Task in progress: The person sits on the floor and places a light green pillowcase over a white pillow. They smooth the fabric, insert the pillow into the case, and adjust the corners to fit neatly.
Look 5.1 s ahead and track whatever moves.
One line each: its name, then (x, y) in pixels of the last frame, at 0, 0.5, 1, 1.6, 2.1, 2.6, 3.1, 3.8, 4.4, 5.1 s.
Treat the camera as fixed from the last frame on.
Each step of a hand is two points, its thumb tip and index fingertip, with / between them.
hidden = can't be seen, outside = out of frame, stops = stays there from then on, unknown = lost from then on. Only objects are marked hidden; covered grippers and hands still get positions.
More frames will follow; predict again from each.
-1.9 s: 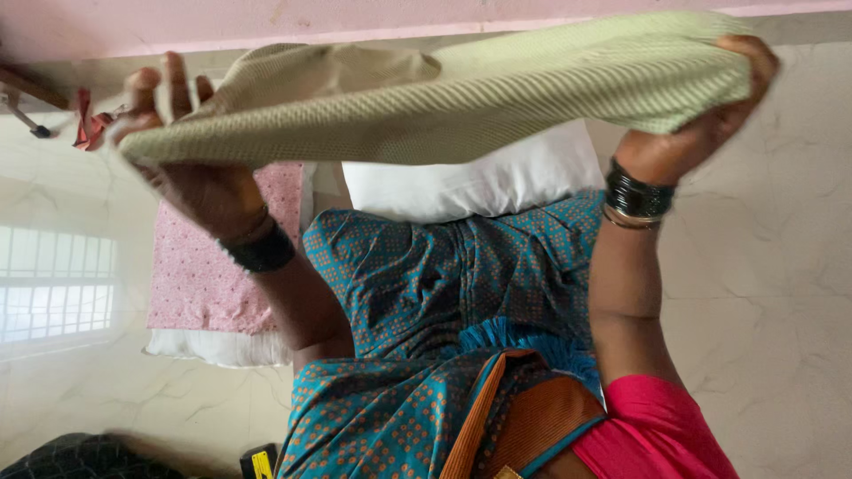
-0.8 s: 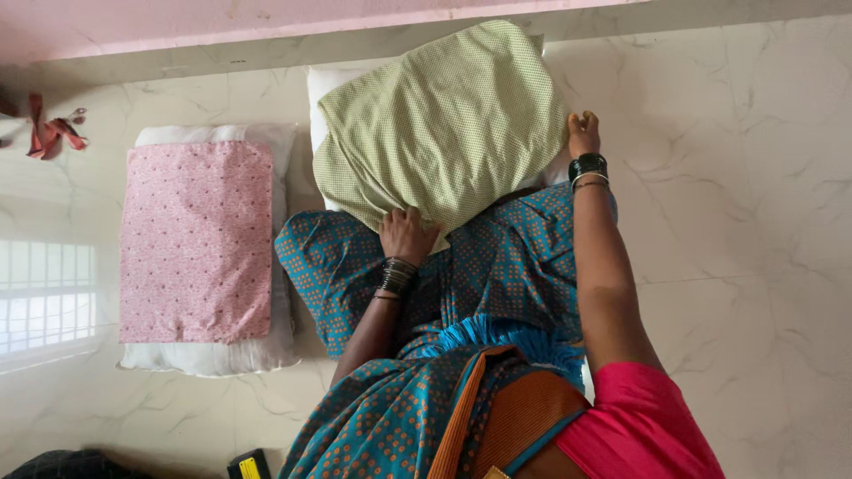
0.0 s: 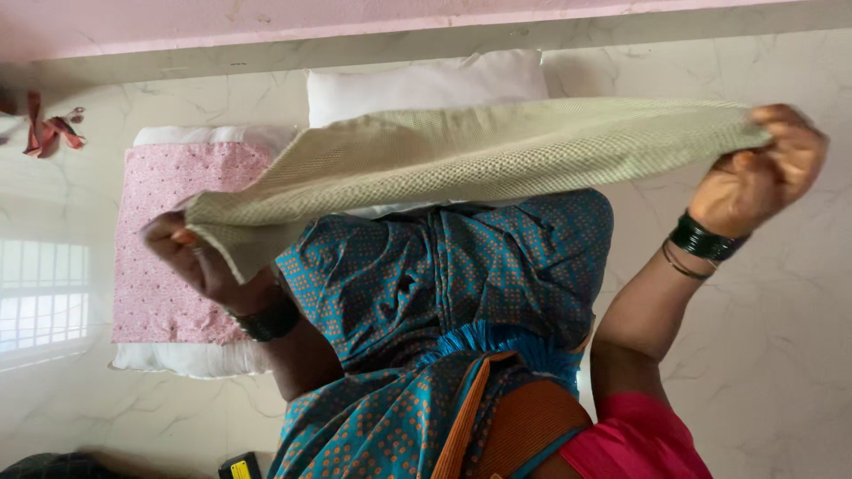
light green checked pillowcase: (466, 157) (441, 76) (437, 133) (436, 147) (432, 159) (471, 165) stops
pillow with pink patterned cover on top: (194, 247) (194, 247) (194, 247) (194, 247) (192, 250) (196, 252) (200, 280) (206, 118) (800, 254) (816, 358)
left hand: (199, 219)/(196, 218) (180, 35)/(167, 32) (318, 234)/(323, 217) (285, 241)/(294, 231) (199, 321)/(169, 341) (204, 326)/(176, 330) (176, 365)/(181, 357) (132, 223)/(107, 203) (680, 202)/(682, 142) (454, 170)/(457, 151)
right hand: (738, 142)/(759, 132) outside (587, 193)/(581, 190) (610, 194)/(607, 194) (582, 193)/(579, 184) (361, 194)/(357, 192) (271, 191)/(282, 168) (406, 92)/(410, 79) (834, 377)/(848, 376) (838, 409)/outside

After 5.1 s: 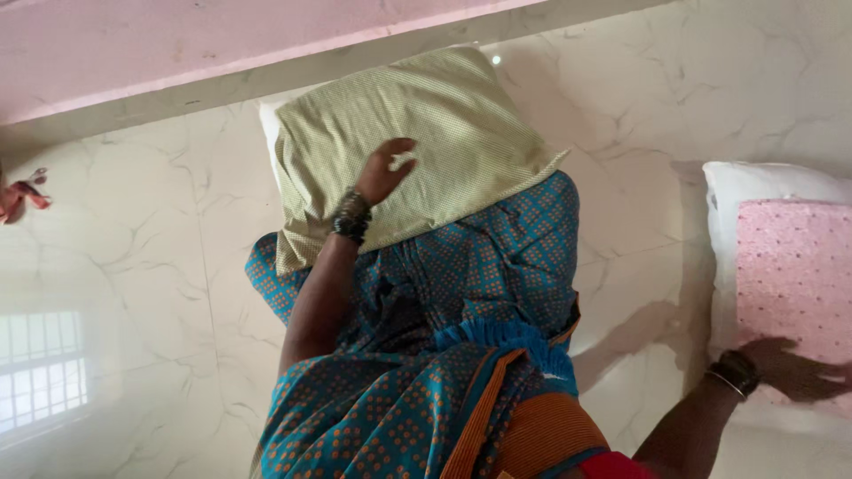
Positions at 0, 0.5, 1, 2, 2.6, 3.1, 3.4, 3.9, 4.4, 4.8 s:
light green checked pillowcase: (406, 153) (394, 154) (418, 168) (391, 92) (387, 180) (396, 183) stops
pillow with pink patterned cover on top: (793, 293) (757, 286) stops
left hand: (415, 167)/(415, 148) (360, 229)/(344, 215) (369, 252)/(349, 239) (113, 110)/(96, 93) (282, 298)/(272, 281) (355, 155)/(339, 133) (334, 162)/(322, 149) (333, 154)/(315, 143) (318, 164)/(305, 149) (318, 160)/(309, 147)
right hand: (819, 337)/outside (545, 149)/(561, 126) (630, 173)/(627, 169) outside (588, 206)/(582, 196) (377, 156)/(379, 145) (374, 138)/(381, 109) (407, 114)/(420, 90) (416, 105)/(427, 83) (427, 124)/(436, 97)

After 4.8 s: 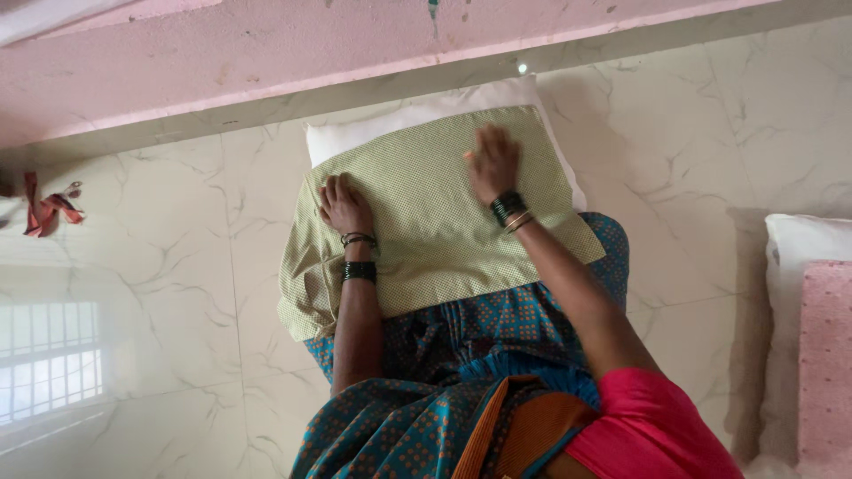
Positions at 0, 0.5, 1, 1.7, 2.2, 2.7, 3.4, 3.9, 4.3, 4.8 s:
light green checked pillowcase: (434, 220) (436, 216) (431, 213) (438, 224) (437, 227) (392, 129) (454, 169) (452, 171) stops
left hand: (351, 188)/(343, 174) (357, 189)/(348, 175) (357, 199)/(347, 184) (332, 253)/(328, 245) (310, 334)/(287, 323) (162, 185)/(134, 180) (370, 249)/(356, 220) (365, 252)/(336, 219) (367, 252)/(351, 222) (363, 250)/(341, 213)
right hand: (467, 158)/(478, 130) (496, 158)/(508, 134) (561, 168)/(583, 161) (588, 234)/(604, 220) (579, 237)/(589, 227) (738, 17)/(739, 29) (512, 180)/(510, 168) (371, 209)/(360, 192) (372, 219)/(363, 199) (372, 214)/(361, 199)

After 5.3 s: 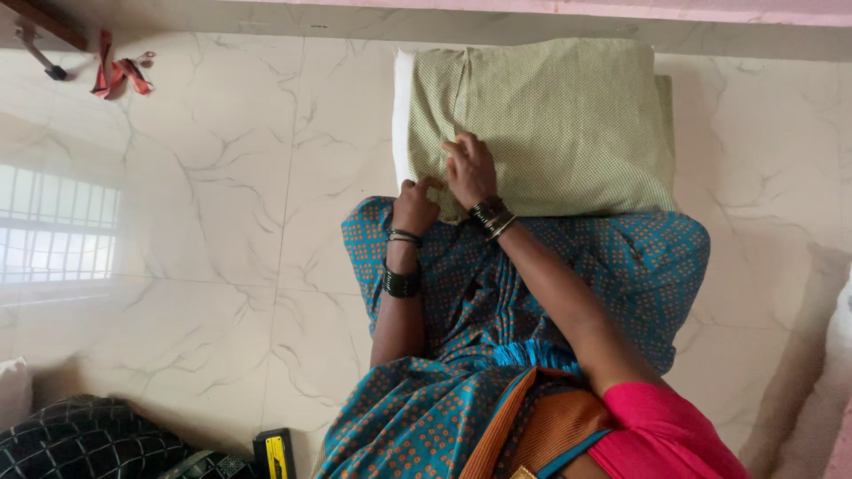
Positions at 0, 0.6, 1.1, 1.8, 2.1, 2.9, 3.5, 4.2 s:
light green checked pillowcase: (539, 130) (540, 130) (543, 128) (528, 129) (527, 128) (543, 177) (544, 181) (514, 162)
left hand: (430, 202)/(435, 185) (436, 203)/(435, 204) (425, 199)/(429, 191) (390, 180)/(392, 168) (380, 183)/(379, 165) (376, 230)/(373, 211) (376, 240)/(374, 223) (458, 247)/(456, 236)
right hand: (446, 162)/(443, 149) (460, 70)/(472, 53) (495, 203)/(489, 178) (651, 154)/(646, 158) (657, 159)/(667, 167) (702, 260)/(703, 260) (704, 279)/(715, 267) (473, 241)/(466, 234)

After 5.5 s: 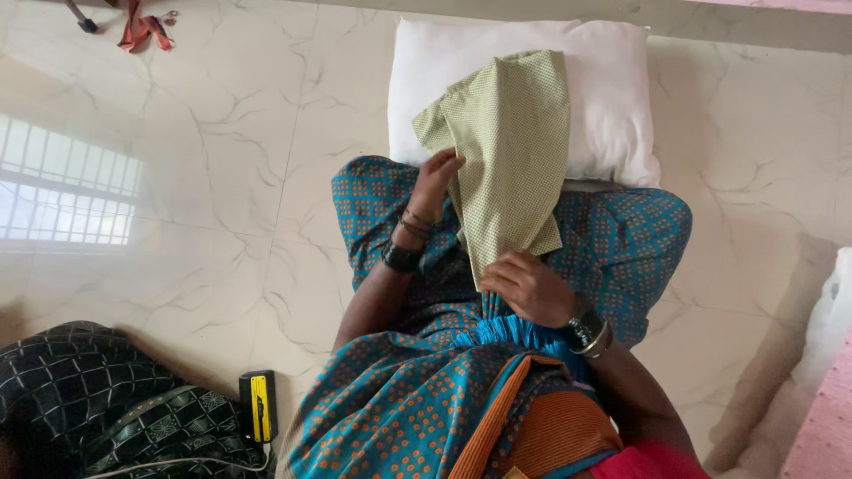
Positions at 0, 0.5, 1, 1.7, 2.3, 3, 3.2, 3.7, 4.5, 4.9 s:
light green checked pillowcase: (501, 162) (511, 161) (579, 156) (523, 93) (525, 92) (525, 97) (522, 103) (526, 93) stops
left hand: (460, 161)/(466, 155) (445, 119)/(443, 128) (434, 55)/(425, 61) (423, 150)/(414, 136) (441, 109)/(416, 88) (439, 104)/(421, 93) (426, 113)/(413, 98) (475, 102)/(460, 69) (442, 70)/(423, 55) (448, 74)/(435, 56)
right hand: (499, 291)/(483, 287) (557, 284)/(551, 277) (786, 120)/(810, 107) (612, 175)/(607, 167) (438, 115)/(445, 93) (607, 101)/(635, 81) (618, 125)/(639, 102) (452, 115)/(456, 88) (495, 47)/(517, 23) (433, 58)/(441, 35)

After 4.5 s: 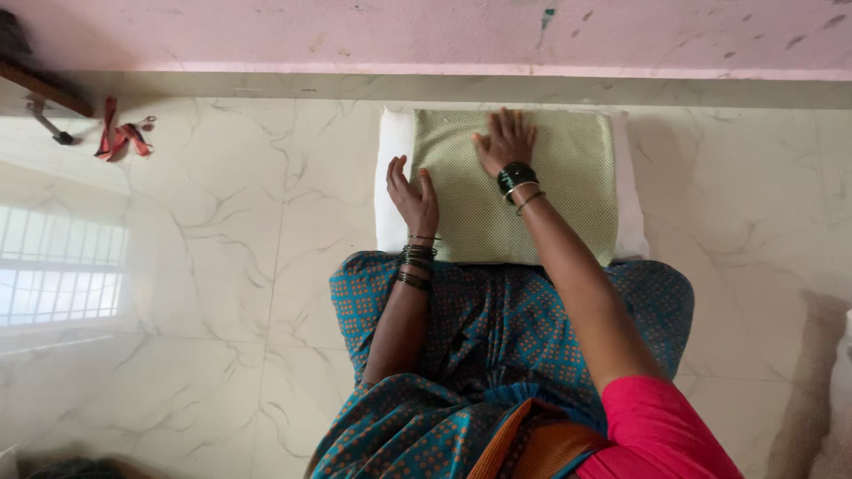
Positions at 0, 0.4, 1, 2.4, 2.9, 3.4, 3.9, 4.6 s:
light green checked pillowcase: (514, 186) (514, 186) (514, 186) (538, 269) (502, 190) (510, 188) stops
left hand: (424, 170)/(403, 157) (430, 174)/(415, 155) (454, 182)/(441, 160) (346, 241)/(375, 229) (406, 191)/(378, 171) (444, 178)/(441, 164) (454, 177)/(439, 155) (445, 170)/(433, 151)
right hand: (473, 135)/(492, 109) (413, 148)/(419, 124) (500, 158)/(521, 134) (745, 234)/(712, 231) (601, 189)/(610, 184) (457, 215)/(458, 189) (543, 150)/(562, 129) (556, 137)/(574, 118)

